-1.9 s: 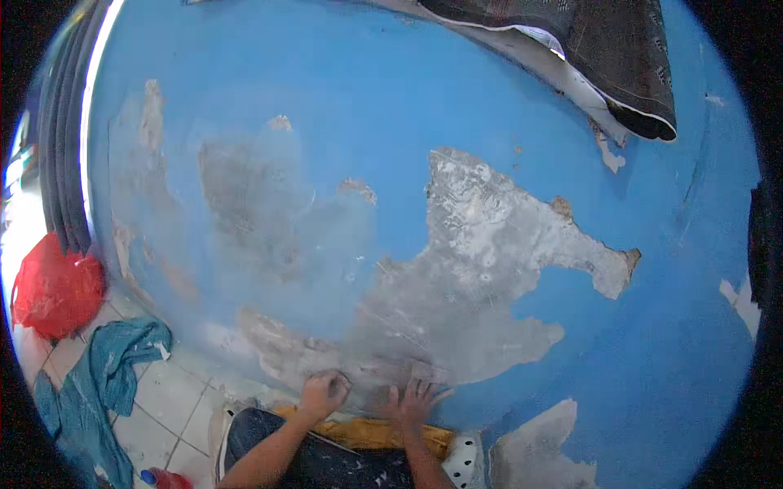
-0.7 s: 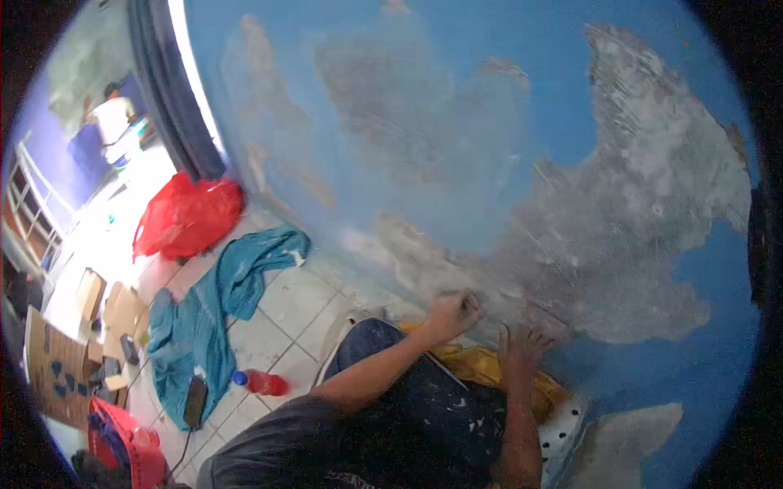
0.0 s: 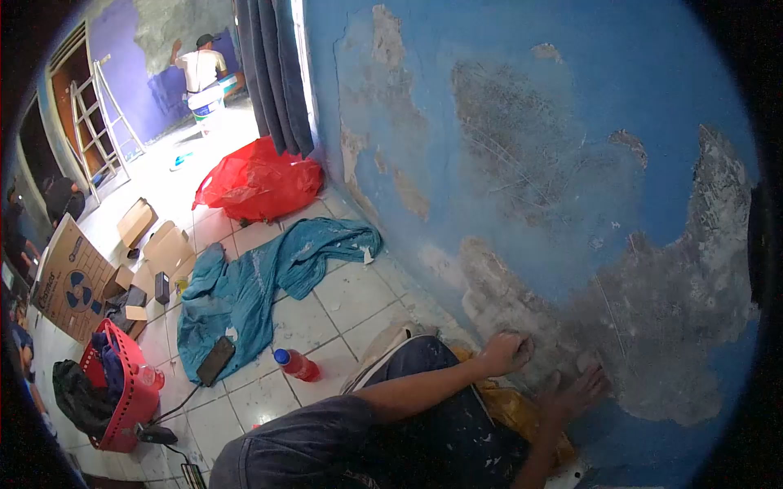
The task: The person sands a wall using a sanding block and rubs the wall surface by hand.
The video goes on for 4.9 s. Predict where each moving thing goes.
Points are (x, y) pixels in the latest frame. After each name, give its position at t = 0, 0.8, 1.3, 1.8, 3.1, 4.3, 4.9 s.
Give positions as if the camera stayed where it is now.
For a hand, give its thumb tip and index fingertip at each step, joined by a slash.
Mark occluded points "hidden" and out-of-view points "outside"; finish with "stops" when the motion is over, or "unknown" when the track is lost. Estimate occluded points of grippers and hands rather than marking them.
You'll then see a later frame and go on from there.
pinkish-gray sanding block: (591, 374) (605, 370) (593, 378) (567, 393) (590, 376) (588, 376) (575, 378)
left hand: (528, 355)/(529, 345) (529, 355)/(528, 347) (530, 358)/(528, 348) (524, 367)/(526, 337) (534, 368)/(535, 347) stops
right hand: (564, 372)/(597, 363) (572, 368)/(609, 360) (558, 380)/(588, 365) (545, 377)/(571, 371) (552, 378)/(581, 371) (553, 376)/(578, 372) (544, 375)/(564, 373)

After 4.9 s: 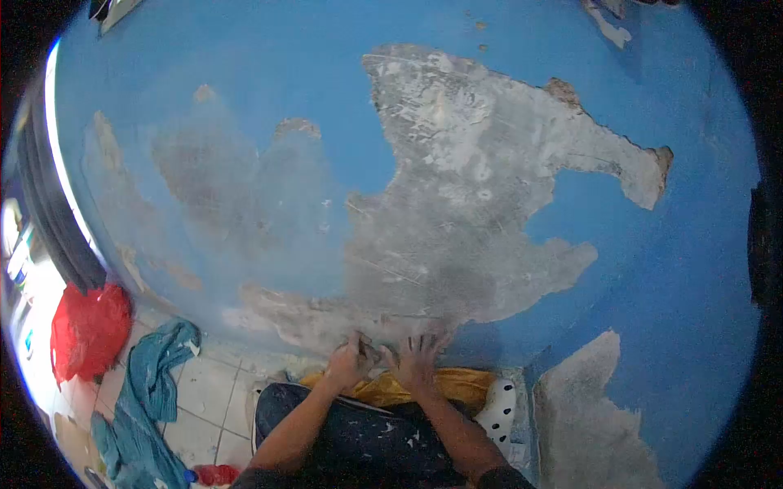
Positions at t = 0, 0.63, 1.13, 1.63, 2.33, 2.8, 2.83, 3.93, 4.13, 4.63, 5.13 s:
pinkish-gray sanding block: (418, 331) (420, 322) (423, 330) (417, 333) (410, 325) (404, 334) (404, 330) (396, 331) (397, 330) (385, 339) (382, 344)
left hand: (374, 355)/(366, 343) (371, 354)/(363, 341) (375, 357)/(368, 341) (374, 357)/(363, 343) (377, 350)/(365, 338) (374, 356)/(365, 341) (374, 355)/(364, 340) (375, 358)/(367, 341) (368, 347)/(364, 338) (375, 344)/(364, 324) (378, 352)/(378, 336)
right hand: (387, 349)/(406, 334) (391, 347)/(406, 335) (391, 349)/(411, 336) (394, 346)/(416, 330) (384, 347)/(398, 338) (384, 355)/(394, 342) (382, 355)/(392, 342) (390, 353)/(396, 342) (396, 346)/(399, 336) (390, 350)/(391, 341) (395, 344)/(395, 352)

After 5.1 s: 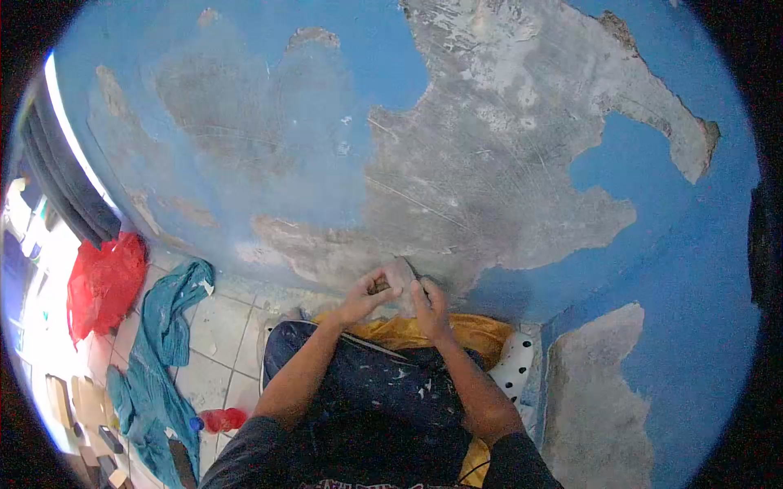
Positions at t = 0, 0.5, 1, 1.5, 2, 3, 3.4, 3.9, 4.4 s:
pinkish-gray sanding block: (401, 282) (400, 290) (404, 293) (403, 293) (404, 295) (402, 293) (407, 290) (403, 290) (466, 275)
left hand: (397, 291)/(398, 273) (401, 303)/(402, 281) (396, 282)/(391, 274) (395, 280)/(390, 274) (394, 280)/(390, 274) (393, 281)/(387, 278) (395, 283)/(396, 281) (389, 282)/(392, 281) (396, 292)/(391, 297)
right hand: (416, 284)/(415, 293) (410, 285)/(410, 286) (413, 283)/(419, 275) (414, 282)/(419, 274) (414, 283)/(423, 271) (414, 283)/(422, 271) (403, 291)/(404, 276) (399, 297)/(398, 282) (456, 278)/(459, 265)

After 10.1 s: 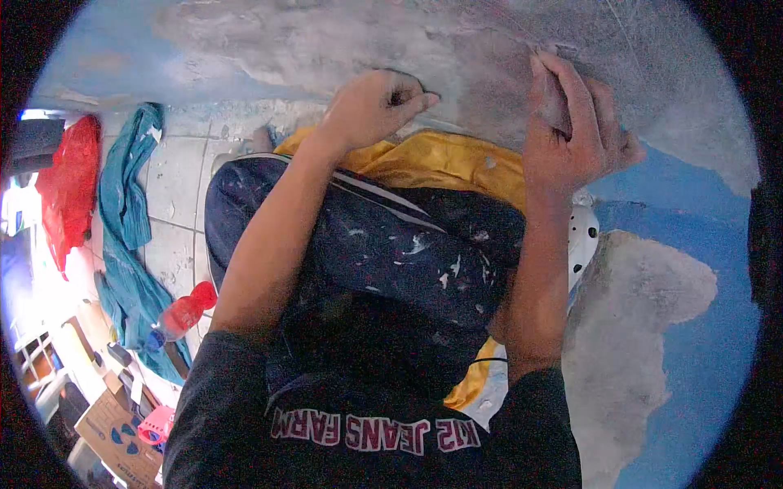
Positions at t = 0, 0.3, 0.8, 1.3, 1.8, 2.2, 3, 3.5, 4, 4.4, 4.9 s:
pinkish-gray sanding block: (555, 98) (555, 101) (552, 97) (556, 96) (489, 120) (433, 118) (432, 125) (407, 116) (411, 92) (442, 88) (536, 81)
left hand: (433, 104)/(410, 110) (434, 104)/(416, 108) (434, 106)/(414, 109) (432, 108)/(412, 111) (427, 109)/(414, 101) (424, 139)/(426, 104) (414, 144)/(420, 111) (391, 79)/(391, 85) (380, 72)/(387, 48) (374, 63)/(348, 14) (407, 75)/(324, 4)
right hand: (534, 72)/(549, 66) (533, 76)/(546, 69) (534, 80)/(546, 72) (534, 76)/(549, 67) (464, 109)/(472, 86) (418, 121)/(415, 105) (462, 112)/(469, 91) (382, 145)/(391, 87) (407, 135)/(402, 79) (453, 133)/(433, 92) (471, 97)/(508, 62)

